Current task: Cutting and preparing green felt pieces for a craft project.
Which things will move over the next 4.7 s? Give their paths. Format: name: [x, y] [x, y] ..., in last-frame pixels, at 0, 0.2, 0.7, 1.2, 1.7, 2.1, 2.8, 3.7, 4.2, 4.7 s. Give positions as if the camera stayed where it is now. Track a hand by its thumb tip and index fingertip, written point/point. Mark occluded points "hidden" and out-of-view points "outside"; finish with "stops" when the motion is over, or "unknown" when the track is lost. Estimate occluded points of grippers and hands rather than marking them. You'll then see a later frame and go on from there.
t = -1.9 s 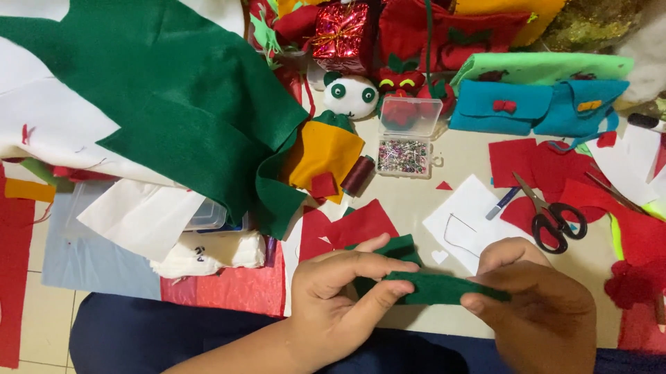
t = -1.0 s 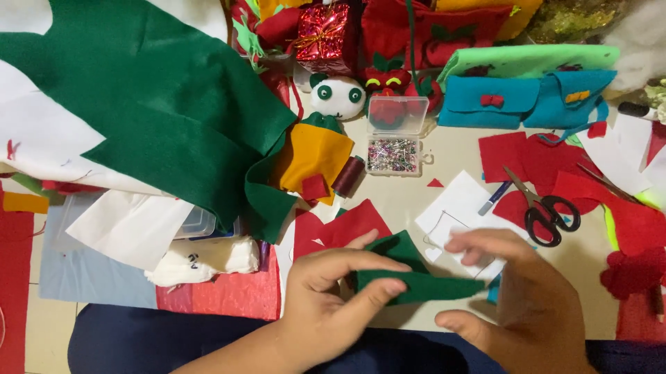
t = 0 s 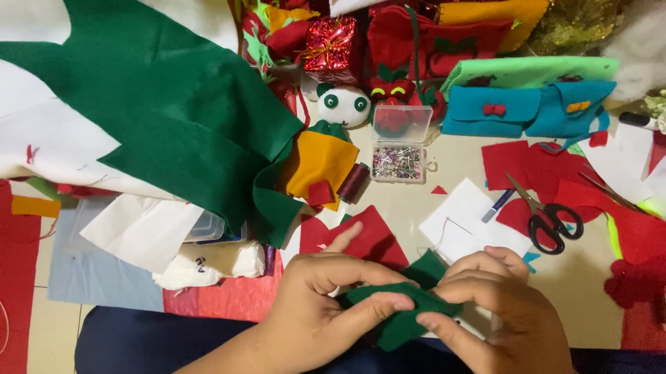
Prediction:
small green felt piece: [404, 306] [402, 315] [418, 286] [438, 288] [445, 288] [469, 264] [444, 268] [438, 260] [453, 264] [433, 266]
left hand: [398, 308]/[402, 299] [404, 301]/[406, 293] [398, 290]/[401, 282] [412, 308]/[416, 291] [413, 331]/[439, 336] [413, 328]/[388, 302] [384, 282]/[385, 297] [403, 299]/[407, 289] [329, 234]/[317, 169] [412, 291]/[410, 285]
right hand: [428, 334]/[438, 314] [429, 326]/[437, 313] [457, 311]/[457, 284] [488, 295]/[479, 266] [471, 326]/[457, 308] [481, 314]/[481, 281] [474, 283]/[473, 304] [472, 311]/[475, 296] [493, 291]/[499, 263] [455, 309]/[458, 281]

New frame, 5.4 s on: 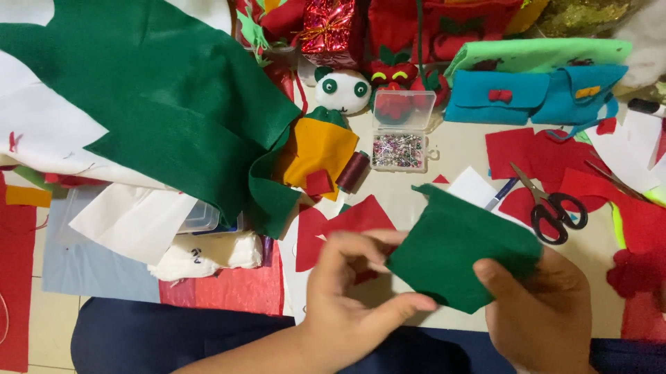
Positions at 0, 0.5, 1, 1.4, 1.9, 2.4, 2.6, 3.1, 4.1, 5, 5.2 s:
small green felt piece: [460, 249] [472, 253] [446, 269] [439, 258] [440, 265] [442, 259] [437, 269] [436, 264] [421, 261] [422, 296] [420, 263]
left hand: [423, 305]/[374, 256] [411, 286]/[389, 281] [403, 278]/[407, 266] [402, 281]/[396, 275] [394, 278]/[396, 273] [400, 288]/[392, 287] [410, 296]/[400, 258] [404, 276]/[408, 259] [394, 282]/[413, 249] [395, 321]/[425, 285] [389, 276]/[406, 261]
right hand: [487, 277]/[493, 257] [496, 280]/[505, 261] [466, 303]/[469, 280] [478, 299]/[529, 261] [495, 284]/[528, 281] [499, 282]/[554, 276] [495, 285]/[544, 278] [487, 274]/[513, 261] [464, 300]/[438, 242] [469, 311]/[430, 269] [479, 277]/[435, 248]

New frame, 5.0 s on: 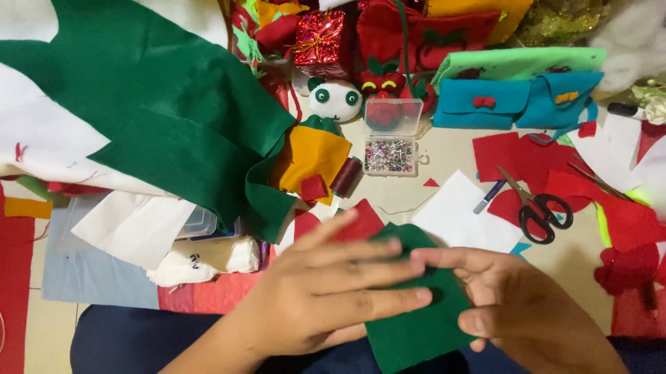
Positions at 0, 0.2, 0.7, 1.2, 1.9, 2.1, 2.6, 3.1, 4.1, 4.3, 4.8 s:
small green felt piece: [416, 301] [415, 268] [413, 275] [411, 286] [376, 239] [378, 248] [326, 225] [385, 278] [410, 286] [413, 289] [405, 286]
black-handled scissors: [532, 205] [532, 205] [532, 205] [532, 205] [532, 205] [532, 205] [532, 205] [559, 207] [552, 265] [553, 263] [546, 275]
left hand: [390, 325]/[417, 290] [384, 281]/[400, 267] [391, 286]/[388, 233] [387, 292]/[424, 245] [362, 254]/[372, 186] [364, 260]/[372, 192] [317, 259]/[329, 190] [332, 313]/[394, 292] [390, 291]/[383, 203] [387, 288]/[402, 226] [407, 314]/[389, 235]
right hand: [462, 316]/[425, 275] [472, 282]/[430, 254] [455, 294]/[454, 288] [453, 275]/[445, 287] [436, 291]/[451, 236] [433, 275]/[438, 263] [587, 226]/[597, 173] [562, 241]/[589, 214] [455, 287]/[483, 259] [457, 287]/[484, 262] [453, 290]/[486, 257]

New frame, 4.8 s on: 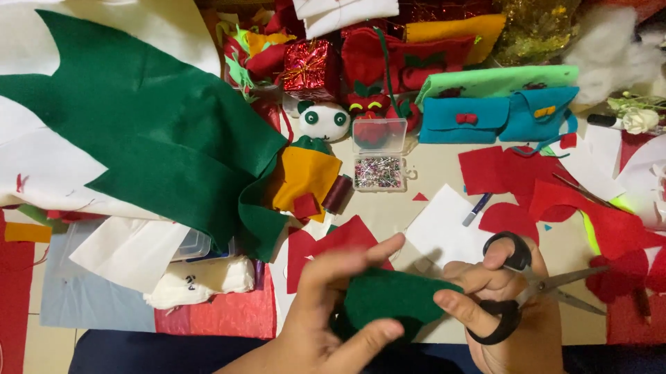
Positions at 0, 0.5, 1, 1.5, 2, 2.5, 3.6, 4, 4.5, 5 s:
small green felt piece: [395, 301] [396, 309] [398, 316] [399, 318] [401, 319] [402, 318] [403, 322] [406, 323] [403, 321] [397, 328]
black-handled scissors: [529, 288] [506, 297] [491, 327] [488, 331] [485, 330] [475, 329] [466, 324] [459, 325] [454, 324] [445, 326]
left hand: [394, 331]/[374, 252] [365, 333]/[416, 316] [358, 346]/[425, 331] [373, 361]/[427, 338] [362, 349]/[429, 338] [364, 346]/[425, 334] [364, 349]/[425, 332] [356, 360]/[429, 339] [360, 356]/[430, 338] [365, 351]/[430, 342]
right hand: [446, 303]/[477, 269] [453, 346]/[484, 271] outside/[508, 320] outside/[512, 327] outside/[517, 331] outside/[507, 329] [462, 371]/[505, 333] [454, 370]/[496, 334] [470, 349]/[483, 328] [460, 349]/[475, 329]

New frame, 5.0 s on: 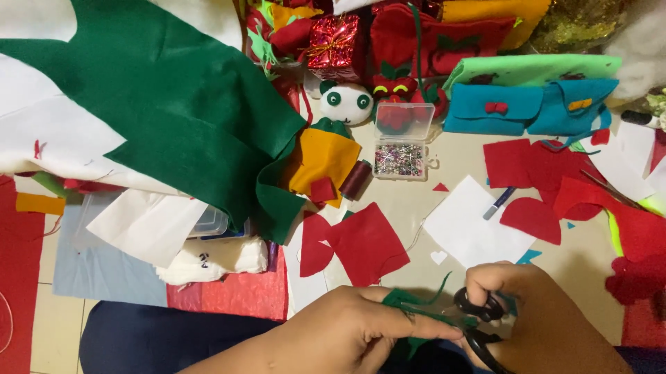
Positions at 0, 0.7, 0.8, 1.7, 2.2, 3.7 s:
small green felt piece: [414, 320] [424, 316] [422, 316] [424, 312] [433, 312] [430, 301]
black-handled scissors: [461, 320] [468, 309] [465, 310] [460, 307] [535, 287] [570, 312]
thin green felt strip: [438, 290] [443, 276] [448, 276] [434, 277] [345, 246] [345, 246]
left hand: [379, 341]/[450, 336] [383, 337]/[431, 316] [378, 336]/[428, 313] [373, 334]/[432, 315] [386, 320]/[433, 321] [409, 324]/[406, 252]
right hand: [473, 344]/[489, 326] [468, 338]/[499, 323] [467, 338]/[497, 323] [458, 334]/[488, 327] [489, 351]/[493, 271] [476, 312]/[528, 271]

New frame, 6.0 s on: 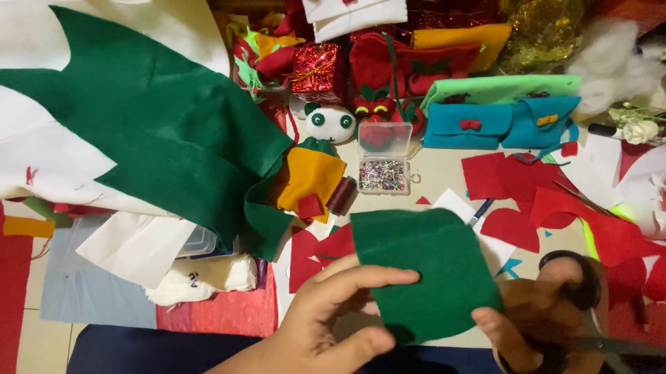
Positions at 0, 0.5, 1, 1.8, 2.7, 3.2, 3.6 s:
small green felt piece: [427, 274] [425, 274] [428, 279] [402, 269] [339, 267] [350, 220] [389, 271]
black-handled scissors: [570, 327] [564, 310] [570, 333] [621, 252] [547, 215] [534, 214] [534, 214]
left hand: [390, 338]/[411, 284] [386, 350]/[423, 340] [367, 328]/[412, 325] [368, 305]/[400, 283] [305, 290]/[317, 241] [319, 285]/[329, 240] [358, 309]/[393, 283]
right hand: [530, 306]/[542, 287] [473, 310]/[493, 297] [476, 317]/[503, 292] [545, 247]/[567, 240] [532, 249]/[575, 199] [475, 287]/[469, 257] [426, 318]/[426, 313]

